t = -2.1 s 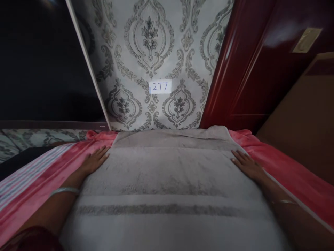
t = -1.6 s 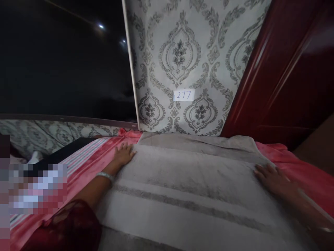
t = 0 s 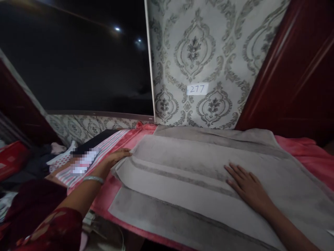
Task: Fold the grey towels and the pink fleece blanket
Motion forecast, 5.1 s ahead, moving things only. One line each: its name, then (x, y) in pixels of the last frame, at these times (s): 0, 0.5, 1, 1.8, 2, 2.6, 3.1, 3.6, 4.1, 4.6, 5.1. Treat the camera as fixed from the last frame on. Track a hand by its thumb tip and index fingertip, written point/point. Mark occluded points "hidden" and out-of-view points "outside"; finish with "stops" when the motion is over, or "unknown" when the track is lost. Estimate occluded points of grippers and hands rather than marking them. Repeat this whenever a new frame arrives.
grey towel: (198, 181) (217, 183) (221, 180) (214, 177) (214, 179) (218, 178) (220, 180) (219, 182) (213, 180) (215, 180) (206, 177)
left hand: (134, 154)/(133, 153) (183, 156)/(188, 150) (192, 164)/(196, 154) (179, 153)/(176, 148) (177, 151)/(174, 146) (178, 154)/(179, 148) (178, 155)/(179, 147) (177, 154)/(179, 147) (177, 155)/(178, 147) (176, 150)/(177, 144) (178, 143)/(175, 138)
right hand: (227, 180)/(224, 167) (226, 177)/(223, 165) (200, 154)/(194, 158) (216, 162)/(211, 154) (215, 161)/(211, 154) (222, 163)/(218, 154) (222, 164)/(220, 156) (225, 174)/(227, 162) (221, 150)/(224, 142) (222, 147)/(225, 144) (221, 146)/(222, 141)

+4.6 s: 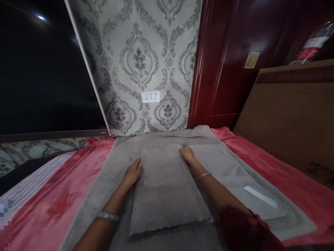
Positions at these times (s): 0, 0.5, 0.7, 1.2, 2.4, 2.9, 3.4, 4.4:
grey towel: (180, 183) (173, 182) (173, 184) (178, 187) (180, 181) (185, 174) stops
left hand: (139, 165)/(141, 157) (141, 156)/(138, 151) (140, 155)/(139, 152) (144, 155)/(142, 149) (144, 154)/(142, 149) (175, 159)/(175, 150) (179, 155)/(178, 147) (182, 158)/(180, 150)
right hand: (181, 150)/(182, 145) (179, 148)/(180, 143) (180, 148)/(181, 143) (180, 148)/(181, 142) (190, 180)/(189, 165) (170, 199)/(168, 179) (172, 198)/(170, 178) (243, 183)/(239, 170)

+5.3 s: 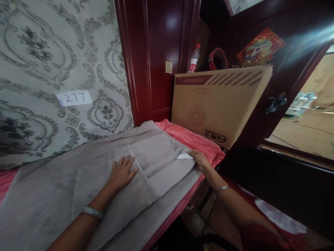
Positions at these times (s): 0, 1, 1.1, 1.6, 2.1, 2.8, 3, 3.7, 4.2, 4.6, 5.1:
grey towel: (138, 174) (120, 183) (122, 183) (119, 186) (120, 184) (119, 189) (121, 188) (116, 192) (117, 192) (120, 194) (120, 194)
left hand: (135, 168)/(133, 158) (93, 153)/(108, 156) (97, 160)/(104, 160) (96, 162)/(96, 161) (92, 163)/(91, 163) (92, 164)/(89, 169) (92, 165)/(89, 169) (89, 164)/(85, 167) (86, 164)/(85, 166) (108, 165)/(104, 158) (98, 167)/(90, 164)
right hand: (186, 152)/(188, 155) (96, 216)/(85, 209) (99, 232)/(86, 222) (102, 229)/(83, 228) (98, 236)/(80, 234) (91, 250)/(77, 242) (93, 250)/(78, 243) (82, 247)/(71, 224) (86, 236)/(76, 218) (116, 160)/(116, 152) (125, 160)/(125, 152)

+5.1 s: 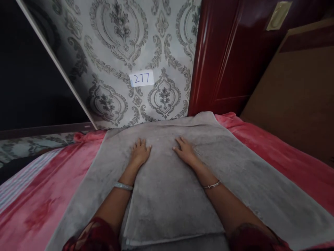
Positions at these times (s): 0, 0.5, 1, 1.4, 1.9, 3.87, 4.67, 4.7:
grey towel: (168, 185) (167, 185) (160, 177) (160, 180) (165, 187) (152, 197) (155, 201) (155, 201)
left hand: (150, 146)/(144, 140) (145, 142)/(141, 144) (142, 142)/(142, 138) (144, 140)/(144, 134) (152, 176)/(138, 148) (90, 221)/(101, 200) (108, 225)/(101, 213) (108, 225)/(101, 213)

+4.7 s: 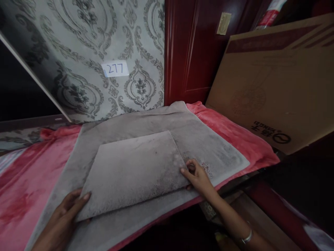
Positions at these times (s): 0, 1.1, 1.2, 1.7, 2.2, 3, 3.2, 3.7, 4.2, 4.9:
left hand: (96, 193)/(88, 191) (113, 155)/(112, 142) (131, 148)/(130, 136) (144, 155)/(140, 144) (115, 155)/(112, 147) (158, 184)/(154, 163) (149, 184)/(145, 165) (101, 193)/(97, 179) (164, 151)/(164, 140) (124, 150)/(122, 142)
right hand: (180, 169)/(187, 166) (163, 142)/(162, 128) (157, 139)/(158, 127) (155, 149)/(156, 140) (155, 150)/(157, 140) (162, 166)/(161, 153) (163, 166)/(161, 153) (163, 165)/(162, 151) (170, 142)/(172, 132) (163, 148)/(166, 137)

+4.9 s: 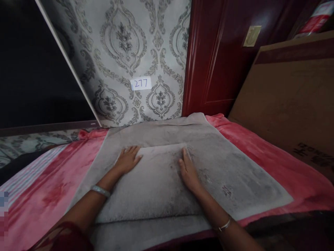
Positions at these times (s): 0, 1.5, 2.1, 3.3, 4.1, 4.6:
left hand: (141, 156)/(140, 147) (182, 157)/(181, 148) (132, 154)/(129, 147) (136, 216)/(135, 185) (121, 178)/(118, 175) (118, 177)/(118, 176)
right hand: (180, 160)/(183, 148) (185, 153)/(180, 145) (185, 153)/(181, 146) (193, 182)/(184, 165) (189, 163)/(189, 155) (188, 163)/(186, 165)

